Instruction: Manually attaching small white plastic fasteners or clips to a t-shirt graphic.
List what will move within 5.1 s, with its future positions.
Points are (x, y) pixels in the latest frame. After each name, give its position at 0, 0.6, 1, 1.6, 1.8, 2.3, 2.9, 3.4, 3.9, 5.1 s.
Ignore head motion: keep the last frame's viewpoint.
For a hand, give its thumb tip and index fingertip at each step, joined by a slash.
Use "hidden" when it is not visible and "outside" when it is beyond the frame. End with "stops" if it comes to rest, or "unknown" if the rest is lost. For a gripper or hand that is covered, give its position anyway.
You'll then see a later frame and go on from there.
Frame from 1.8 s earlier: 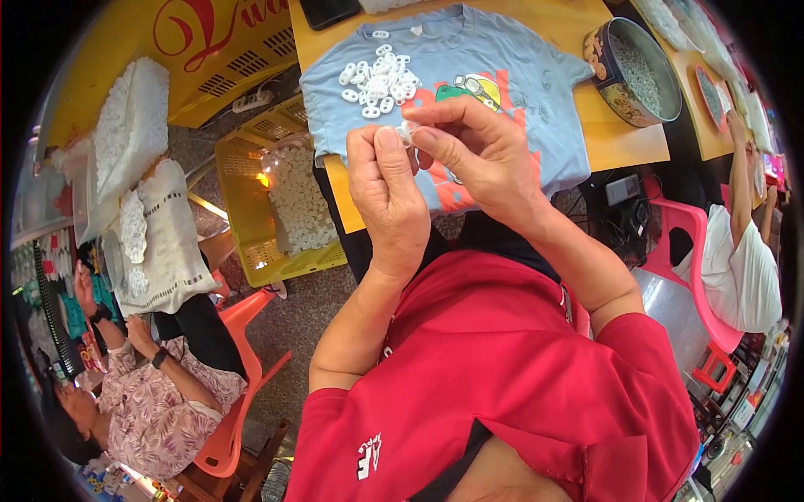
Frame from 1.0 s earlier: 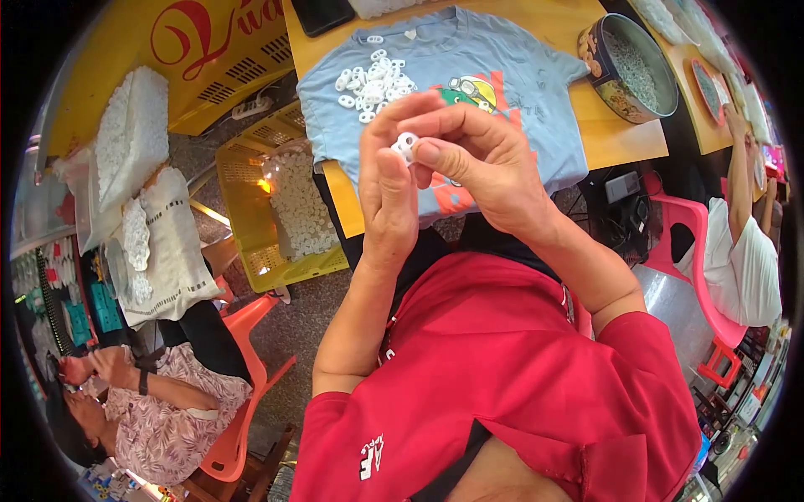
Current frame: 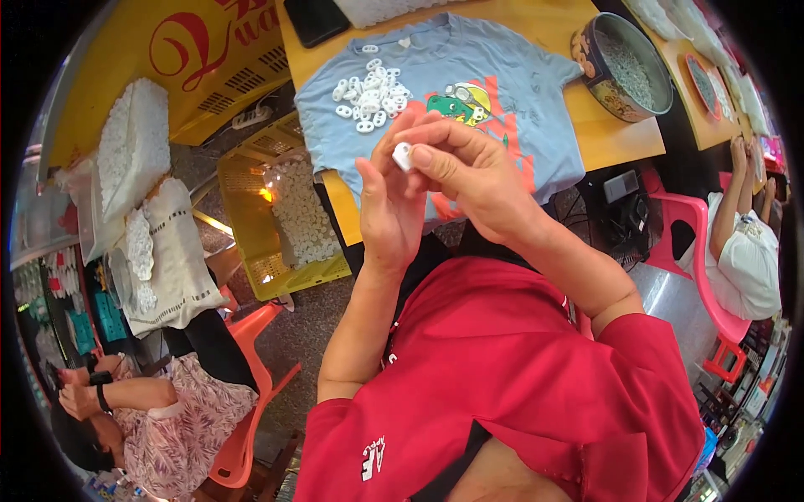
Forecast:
left hand: (357, 158)/(408, 113) (470, 156)/(482, 144) (567, 218)/(571, 217) (539, 271)/(540, 268) (538, 268)/(540, 262) (532, 267)/(533, 257) (449, 225)/(462, 213) (410, 196)/(424, 186) (423, 186)/(436, 179) (407, 173)/(420, 164)
right hand: (421, 154)/(403, 145) (357, 288)/(340, 280) (402, 321)/(404, 309) (423, 324)/(423, 304) (412, 333)/(409, 310) (426, 266)/(429, 249) (390, 121)/(383, 111) (419, 146)/(418, 137) (402, 106)/(400, 95) (399, 102)/(400, 93)

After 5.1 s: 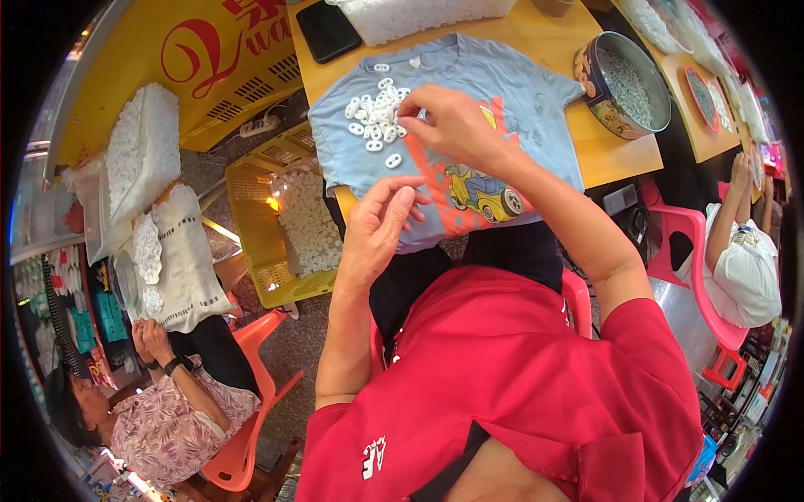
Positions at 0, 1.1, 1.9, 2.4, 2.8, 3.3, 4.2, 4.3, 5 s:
white oval two-hole plastic piece: hidden (430, 129) (449, 156) (450, 162) (440, 164) (438, 167) (438, 170) (439, 169) (474, 157)
left hand: (413, 192)/(425, 182) (428, 143)/(423, 132) (447, 165)/(446, 161) (447, 166)/(448, 163) (436, 170)/(437, 167) (433, 172)/(434, 170) (435, 175)/(434, 174) (436, 175)/(435, 173) (467, 162)/(466, 157)
right hand: (404, 123)/(405, 113) (451, 132)/(440, 131) (466, 160)/(465, 151) (540, 125)/(539, 119) (564, 119)/(563, 111) (558, 110)/(560, 104) (545, 114)/(548, 107) (546, 111)/(548, 104) (543, 104)/(530, 112)

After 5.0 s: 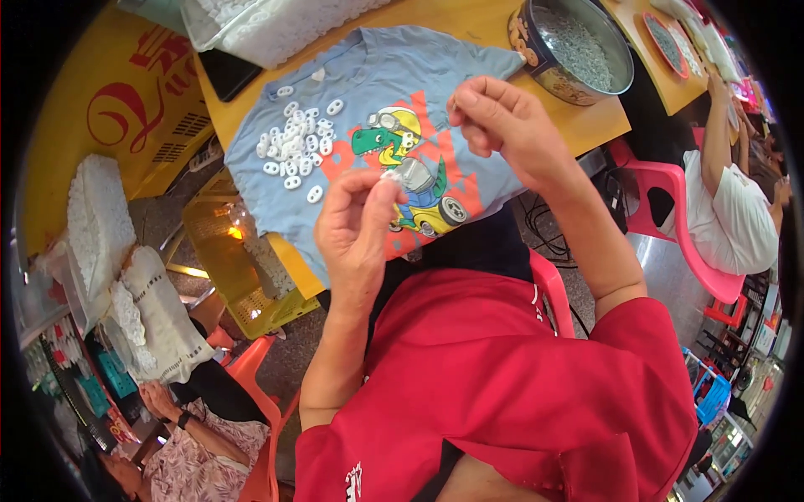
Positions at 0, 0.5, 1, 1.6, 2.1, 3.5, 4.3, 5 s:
white oval two-hole plastic piece: (392, 178) (379, 174) (369, 186) (369, 185) (363, 184) (380, 195) (391, 205) hidden
left hand: (385, 187)/(384, 180) (375, 192)/(374, 181) (371, 201)/(364, 192) (374, 197)/(366, 193) (357, 193)/(357, 187) (363, 194)/(382, 210) (380, 218)/(398, 230) (335, 220)/(352, 239)
right hand: (465, 95)/(453, 107) (402, 155)/(390, 158) (395, 172)/(384, 173) (389, 178)/(382, 175) (390, 166)/(378, 165) (398, 198)/(404, 200) (411, 221)/(412, 214) (355, 223)/(358, 221)

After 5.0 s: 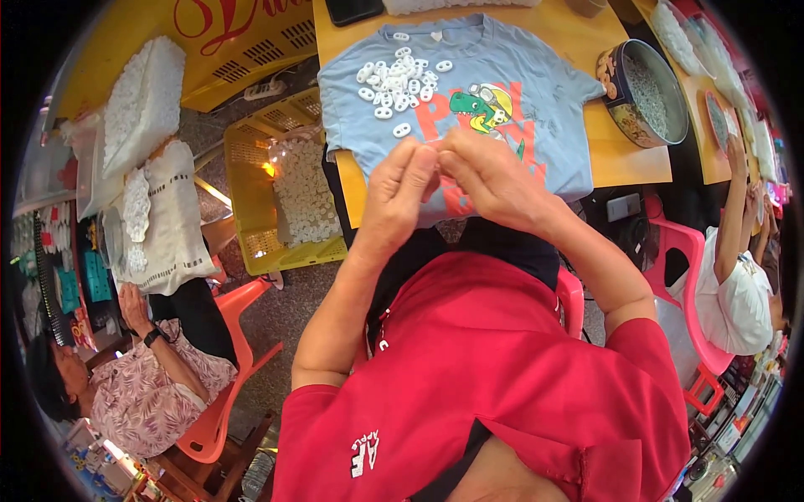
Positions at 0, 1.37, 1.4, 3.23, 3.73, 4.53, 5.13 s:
white oval two-hole plastic piece: hidden (399, 150) (400, 150) (417, 144) (418, 144) (423, 141) (430, 138)
white oval two-hole plastic piece: (402, 129) (428, 126) (429, 126) stops
left hand: (429, 151)/(433, 176) (380, 146)/(406, 146) (380, 145)/(406, 146) (404, 136)/(419, 145) (405, 136)/(420, 145) (411, 132)/(424, 141) (414, 132)/(431, 141)
right hand: (445, 160)/(445, 162) (440, 123)/(429, 112) (441, 123)/(430, 112) (450, 125)/(431, 111) (450, 125)/(431, 111) (455, 123)/(435, 112) (450, 132)/(433, 113)

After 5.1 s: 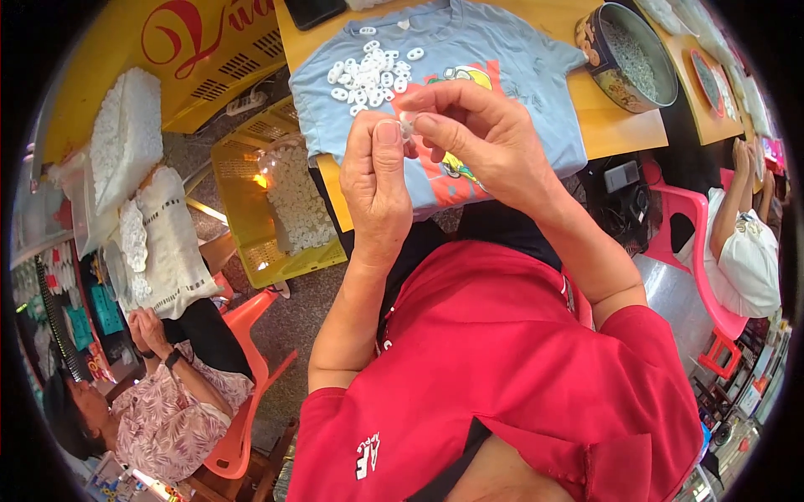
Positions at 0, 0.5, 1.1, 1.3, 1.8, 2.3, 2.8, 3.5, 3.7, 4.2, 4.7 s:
white oval two-hole plastic piece: (406, 131) (412, 131) (407, 144) (415, 144) (414, 155) (410, 152) (275, 201) hidden hidden hidden hidden
white oval two-hole plastic piece: (408, 120) (412, 122) (411, 137) (418, 139) (416, 151) (410, 151) (275, 201) hidden hidden hidden hidden
white oval two-hole plastic piece: hidden hidden hidden hidden hidden hidden hidden hidden hidden (428, 77) (455, 107)
left hand: (387, 127)/(407, 133) (397, 130)/(416, 141) (383, 147)/(437, 86) (381, 144)/(439, 87) (397, 163)/(440, 97) (395, 161)/(436, 109) (389, 135)/(409, 104) (402, 78)/(395, 72) (404, 74)/(398, 67) (424, 72)/(420, 70) (450, 111)/(448, 99)
right hand: (424, 122)/(404, 105) (427, 129)/(409, 113) (431, 144)/(413, 130) (439, 140)/(415, 123) (434, 155)/(412, 141) (428, 159)/(409, 148) (322, 193)/(296, 167) (487, 115)/(469, 107) (493, 119)/(476, 112) (483, 100)/(467, 93) (468, 98)/(455, 90)

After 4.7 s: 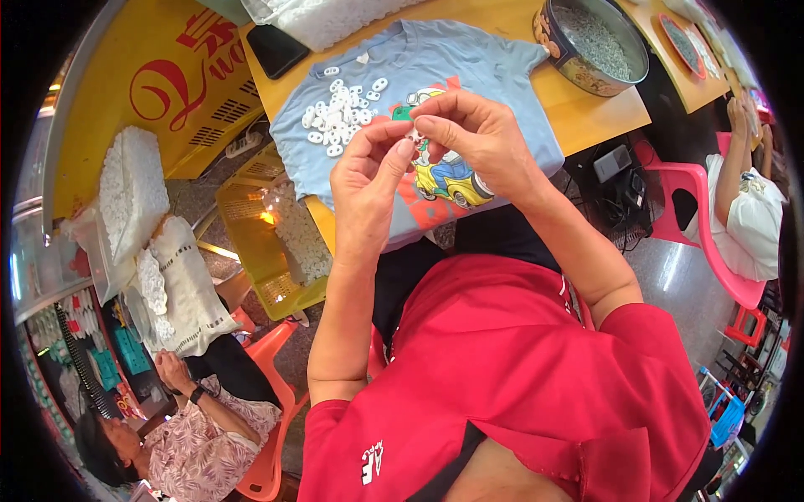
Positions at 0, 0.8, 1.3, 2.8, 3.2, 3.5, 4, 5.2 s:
white oval two-hole plastic piece: (415, 136) (406, 157) (405, 185) (400, 193) (401, 191) (397, 185) (422, 165) (423, 160)
left hand: (409, 141)/(408, 129) (405, 167)/(404, 161) (398, 189)/(398, 186) (398, 198)/(394, 195) (395, 196)/(395, 192) (392, 189)/(394, 185) (422, 172)/(421, 165) (419, 166)/(418, 159)
right hand: (424, 124)/(414, 118) (420, 161)/(413, 157) (463, 144)/(461, 138) (473, 131)/(466, 122) (468, 133)/(462, 126) (470, 132)/(469, 123) (439, 152)/(438, 143) (437, 149)/(429, 141)

